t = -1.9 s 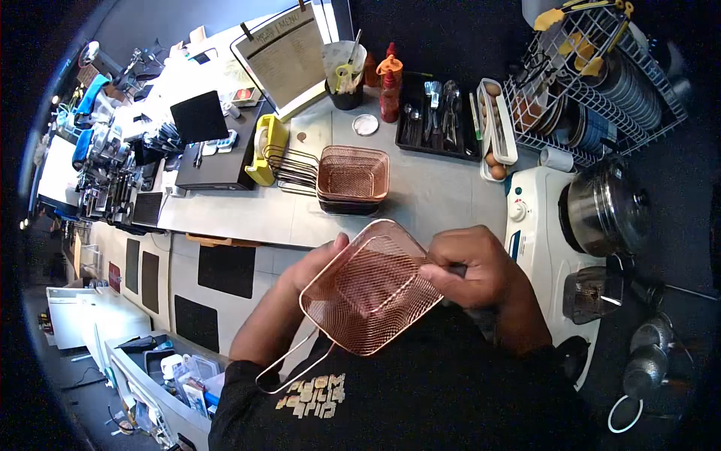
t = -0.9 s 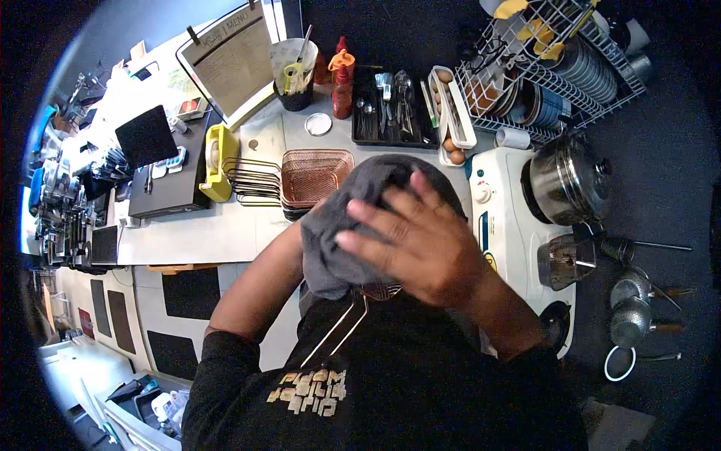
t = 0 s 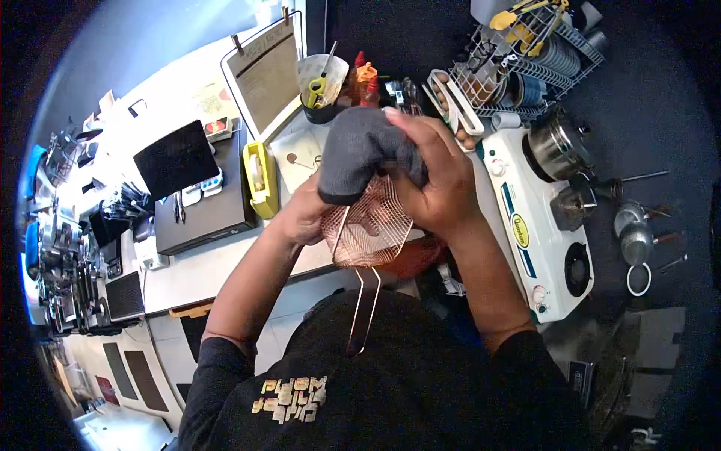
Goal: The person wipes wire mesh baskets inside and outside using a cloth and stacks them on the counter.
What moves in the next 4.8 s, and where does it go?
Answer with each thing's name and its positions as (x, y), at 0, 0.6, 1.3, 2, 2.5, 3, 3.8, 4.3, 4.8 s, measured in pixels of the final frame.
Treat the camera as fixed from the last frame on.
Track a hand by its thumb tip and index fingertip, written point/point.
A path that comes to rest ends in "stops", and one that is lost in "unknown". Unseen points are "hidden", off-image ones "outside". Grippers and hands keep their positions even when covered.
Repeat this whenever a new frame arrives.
copper wire mesh basket: (370, 223) (371, 199) (485, 147) (532, 158) (551, 159) (509, 154) (487, 146) (476, 150) (505, 173)
gray and yellow cloth: (370, 152) (432, 165) (528, 160) (533, 155) (567, 139) (573, 148) (538, 189) (550, 169) (554, 167)
left hand: (344, 183)/(369, 162) (337, 194)/(368, 115) (485, 141)/(450, 99) (546, 160)/(491, 111) (565, 161)/(522, 113) (504, 144)/(486, 116) (493, 148)/(467, 116) (470, 142)/(452, 121) (502, 159)/(485, 136)
right hand: (389, 164)/(404, 114) (430, 194)/(455, 161) (536, 179)/(552, 151) (538, 169)/(532, 145) (565, 150)/(578, 123) (591, 140)/(585, 117) (558, 205)/(548, 169) (573, 161)/(566, 151) (569, 180)/(556, 155)

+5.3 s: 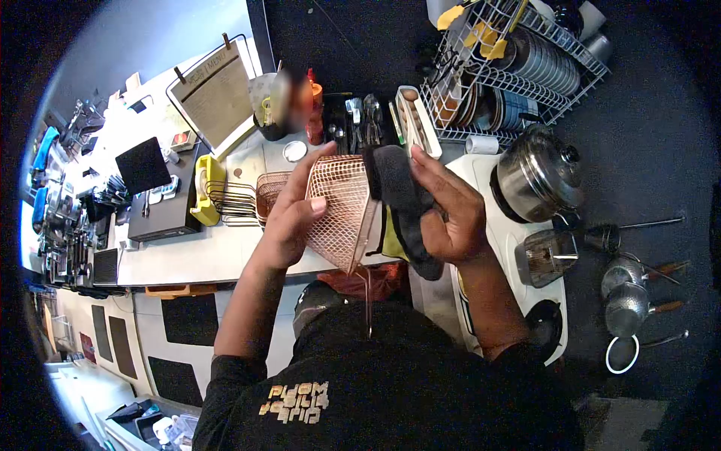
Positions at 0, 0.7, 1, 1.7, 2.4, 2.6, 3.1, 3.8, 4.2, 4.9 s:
copper wire mesh basket: (339, 211) (309, 193) (242, 245) (160, 291) (158, 293) (149, 314) (154, 294) (152, 306) (164, 311) (163, 302)
gray and yellow cloth: (402, 209) (399, 211) (347, 217) (193, 252) (193, 255) (172, 281) (228, 368) (161, 338) (163, 340) (176, 334)
left hand: (318, 203)/(334, 152) (272, 221)/(274, 147) (247, 301)/(204, 198) (186, 303)/(152, 258) (99, 269)/(158, 213) (134, 315)/(187, 246) (144, 333)/(171, 259) (135, 336)/(173, 279) (142, 330)/(189, 281) (146, 330)/(188, 273)
right hand: (432, 208)/(414, 164) (408, 217)/(419, 187) (380, 199)/(370, 161) (194, 265)/(207, 229) (202, 259)/(210, 230) (183, 281)/(189, 253) (227, 283)/(226, 274) (177, 347)/(156, 310) (176, 332)/(153, 308) (178, 308)/(173, 305)

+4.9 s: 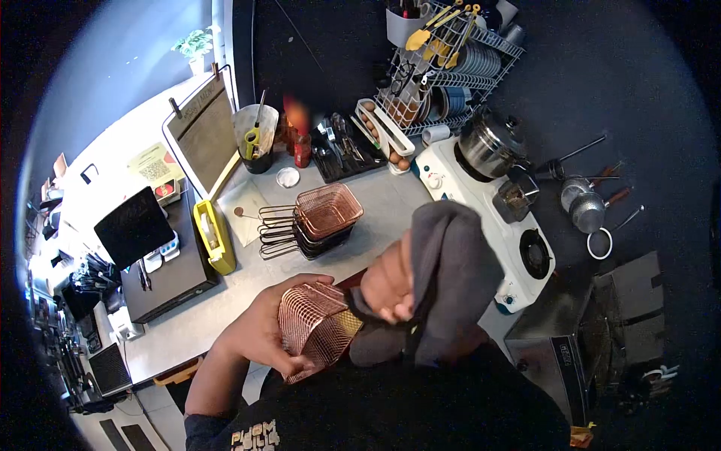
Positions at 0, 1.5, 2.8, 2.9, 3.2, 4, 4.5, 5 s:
copper wire mesh basket: (315, 325) (292, 324) (316, 316) (318, 317) (331, 294) (423, 237) (445, 182) (420, 172)
gray and yellow cloth: (445, 282) (379, 287) (432, 283) (424, 291) (459, 284) (458, 247) (472, 221) (464, 219)
left hand: (310, 369)/(329, 282) (299, 359)/(301, 283) (335, 358)/(289, 275) (337, 356)/(292, 272) (338, 332)/(320, 255) (427, 246)/(455, 210) (482, 203)/(459, 122) (417, 171)/(414, 158)
right hand: (449, 251)/(421, 267) (362, 309)/(368, 249) (399, 274)/(402, 241) (389, 284)/(393, 249) (414, 282)/(414, 250) (455, 264)/(444, 242) (456, 235)/(440, 221) (478, 213)/(466, 197)

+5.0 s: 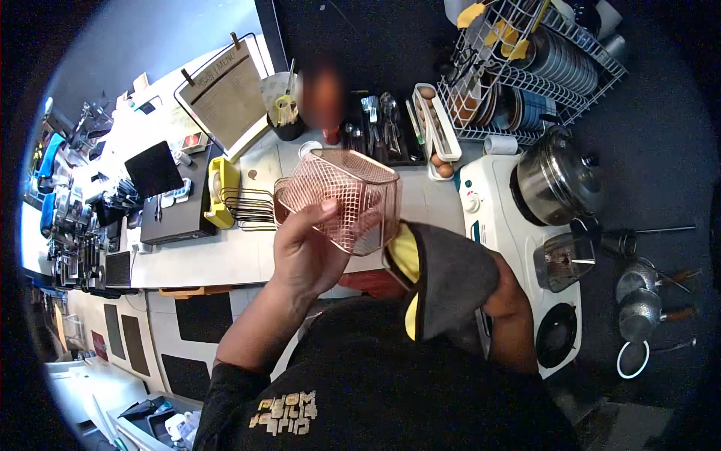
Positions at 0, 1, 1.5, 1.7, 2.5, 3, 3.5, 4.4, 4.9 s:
copper wire mesh basket: (341, 201) (398, 230) (403, 259) (381, 242) (407, 245) (400, 250) (393, 254) (385, 303) (373, 306)
gray and yellow cloth: (439, 276) (429, 273) (493, 251) (426, 284) (514, 277) (389, 273) (461, 220) (407, 255) (394, 253)
left hand: (324, 201)/(350, 176) (396, 250)/(415, 238) (395, 283)/(395, 219) (389, 265)/(390, 217) (374, 231)/(393, 216) (320, 232)/(398, 219) (370, 246)/(398, 268) (376, 243)/(403, 249) (385, 238)/(386, 235)
right hand: (462, 277)/(460, 248) (425, 299)/(423, 262) (475, 250)/(491, 205) (406, 323)/(422, 267) (420, 265)/(441, 211) (401, 293)/(384, 242) (460, 221)/(442, 202) (436, 274)/(427, 236) (399, 310)/(391, 259)

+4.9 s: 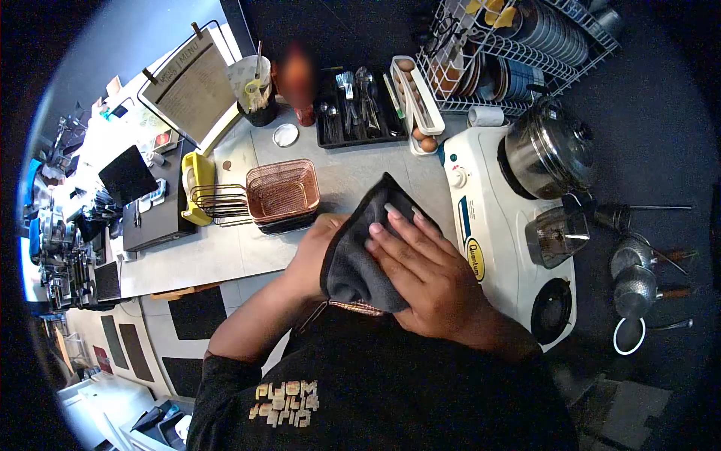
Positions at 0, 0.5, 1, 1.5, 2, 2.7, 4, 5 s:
copper wire mesh basket: (356, 304) (356, 227) (376, 299) (329, 248) (333, 190) (374, 200) (184, 208) (163, 215)
gray and yellow cloth: (374, 246) (475, 195) (351, 240) (398, 219) (347, 281) (345, 287) (230, 268) (174, 292)
left hand: (363, 230)/(365, 225) (323, 176)/(357, 180) (361, 310)/(366, 295) (269, 256)/(300, 209) (271, 180)/(309, 157) (270, 175)/(367, 191) (160, 206)/(193, 197) (130, 184)/(159, 173)
right hand: (385, 307)/(371, 254) (442, 253)/(435, 197) (383, 260)/(372, 247) (421, 235)/(398, 220) (365, 287)/(344, 259) (372, 283)/(357, 256) (224, 267)/(197, 233) (180, 316)/(175, 254)

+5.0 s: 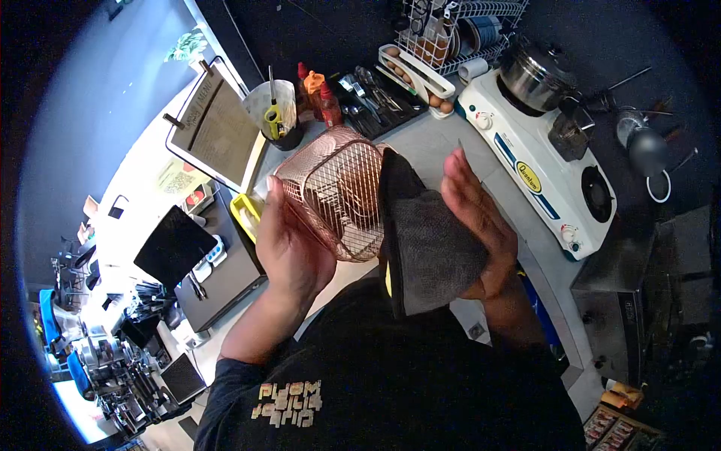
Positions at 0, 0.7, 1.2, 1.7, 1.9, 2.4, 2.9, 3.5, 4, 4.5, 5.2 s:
copper wire mesh basket: (336, 194) (316, 184) (316, 163) (305, 169) (300, 172) (288, 169) (294, 182) (300, 187) (299, 185) (298, 193) (276, 196)
gray and yellow cloth: (422, 239) (357, 234) (332, 239) (311, 210) (330, 260) (323, 216) (338, 176) (362, 175) (381, 189) (384, 189) (350, 269)
left hand: (265, 180)/(314, 151) (268, 188)/(307, 170) (258, 170)/(295, 166) (252, 170)/(290, 157) (247, 168)/(279, 170) (238, 167)/(276, 152) (252, 166)/(286, 161) (240, 168)/(281, 151) (236, 168)/(277, 154) (235, 168)/(269, 169) (220, 185)/(254, 184)
right hand: (417, 279)/(436, 181) (368, 253)/(355, 170) (343, 293)/(294, 241) (328, 273)/(288, 213) (362, 290)/(322, 234) (363, 238)/(340, 176) (367, 192)/(352, 136) (378, 199)/(371, 134) (346, 184)/(340, 141) (345, 185)/(350, 124) (376, 269)/(363, 215)

